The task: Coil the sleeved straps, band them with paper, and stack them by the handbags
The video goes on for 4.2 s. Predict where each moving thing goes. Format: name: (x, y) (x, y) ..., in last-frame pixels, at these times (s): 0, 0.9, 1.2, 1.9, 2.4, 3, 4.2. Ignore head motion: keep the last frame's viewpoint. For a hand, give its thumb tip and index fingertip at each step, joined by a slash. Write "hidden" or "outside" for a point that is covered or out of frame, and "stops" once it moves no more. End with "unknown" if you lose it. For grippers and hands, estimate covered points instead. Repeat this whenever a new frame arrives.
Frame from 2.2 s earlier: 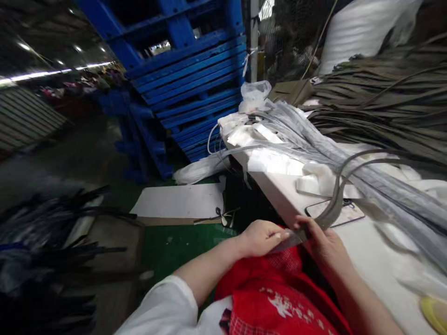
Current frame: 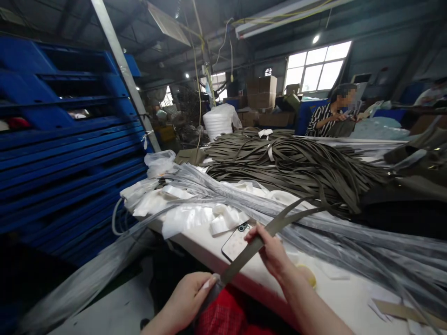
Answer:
olive green strap: (253, 248) (262, 250) (273, 248) (285, 217) (257, 201) (209, 221) (186, 228)
clear plastic sleeve: (212, 294) (244, 273) (252, 269) (225, 271) (206, 266) (192, 262) (179, 254)
left hand: (219, 276)/(217, 299) (247, 260)/(245, 274) (254, 259)/(251, 273) (269, 222)/(268, 233) (258, 193)/(258, 204) (224, 161)/(229, 177) (181, 139)/(197, 157)
right hand: (254, 228)/(244, 240) (259, 233)/(249, 244) (275, 222)/(273, 231) (303, 179)/(291, 188) (281, 143)/(272, 158) (218, 132)/(214, 153) (186, 56)/(193, 69)

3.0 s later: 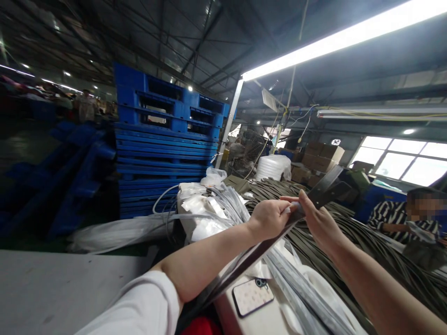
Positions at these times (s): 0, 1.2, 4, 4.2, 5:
olive green strap: (262, 248) (246, 241) (286, 249) (288, 268) hidden
clear plastic sleeve: (237, 270) (234, 257) (286, 249) (288, 268) hidden
clear plastic sleeve: hidden hidden hidden (204, 214) (230, 296)
left hand: (292, 210)/(289, 224) (274, 184)/(272, 197) (231, 185)/(230, 186) (233, 215)/(231, 221) (236, 292)/(243, 300)
right hand: (301, 192)/(285, 200) (302, 150)/(300, 153) unknown

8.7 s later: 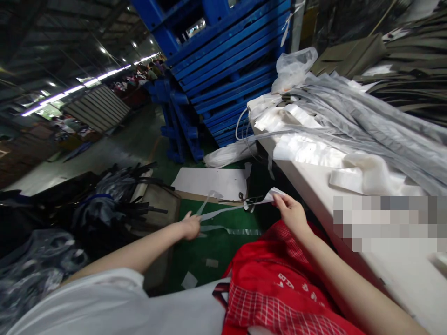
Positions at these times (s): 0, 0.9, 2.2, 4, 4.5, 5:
clear plastic sleeve: (223, 211) (297, 218) (310, 227) hidden hidden (340, 231)
left hand: (208, 234)/(208, 229) (287, 237)/(291, 242) (318, 243)/(320, 257) unknown
right hand: (274, 196)/(269, 198) (305, 218)/(306, 225) (316, 224)/(319, 228) outside unknown

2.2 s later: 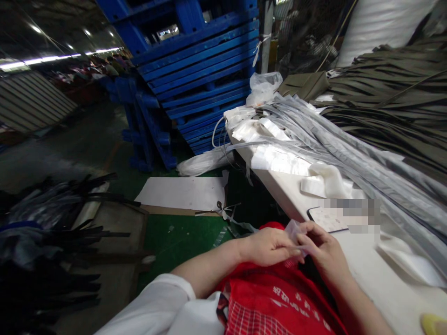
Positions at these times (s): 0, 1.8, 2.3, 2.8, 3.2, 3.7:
clear plastic sleeve: (293, 237) hidden hidden (322, 241) (357, 290) (329, 266)
olive green strap: hidden outside hidden outside outside (377, 264)
right hand: (299, 234)/(300, 237) outside outside unknown

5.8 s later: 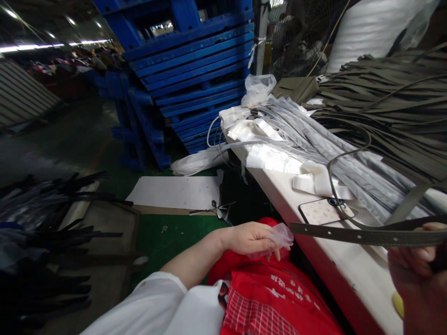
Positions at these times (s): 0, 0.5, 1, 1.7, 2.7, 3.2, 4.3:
clear plastic sleeve: (278, 238) (279, 242) (287, 248) (286, 236) (298, 241) (294, 239) (293, 241)
olive green strap: hidden hidden hidden (347, 226) (354, 249) (347, 239) (343, 232)
left hand: (279, 247)/(281, 263) (280, 251)/(297, 259) (287, 258)/(290, 276) (294, 235)/(294, 253) (306, 254)/(307, 259) (298, 244)/(298, 256) (304, 247)/(302, 234)

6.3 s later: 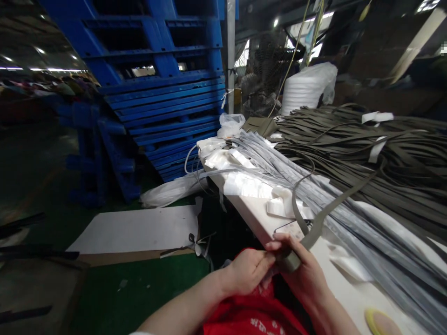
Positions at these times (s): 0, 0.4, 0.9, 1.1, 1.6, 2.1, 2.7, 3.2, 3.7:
clear plastic sleeve: (270, 273) (274, 268) (271, 272) (278, 272) (275, 278) (282, 277) (281, 275) (270, 278) (287, 277)
olive green strap: (304, 246) (309, 244) (314, 244) (305, 245) (315, 254) (323, 255) (314, 252) (308, 257) (315, 255)
left hand: (276, 254)/(270, 282) (279, 250)/(275, 280) (280, 253)/(276, 282) (285, 249)/(283, 278) (284, 256)/(279, 287) (289, 257)/(290, 285) (289, 257)/(287, 282) (279, 259)/(272, 287) (297, 256)/(288, 284)
right hand: (288, 236)/(275, 235) (285, 240)/(265, 237) (309, 228)/(287, 228) (289, 240)/(266, 240) unknown

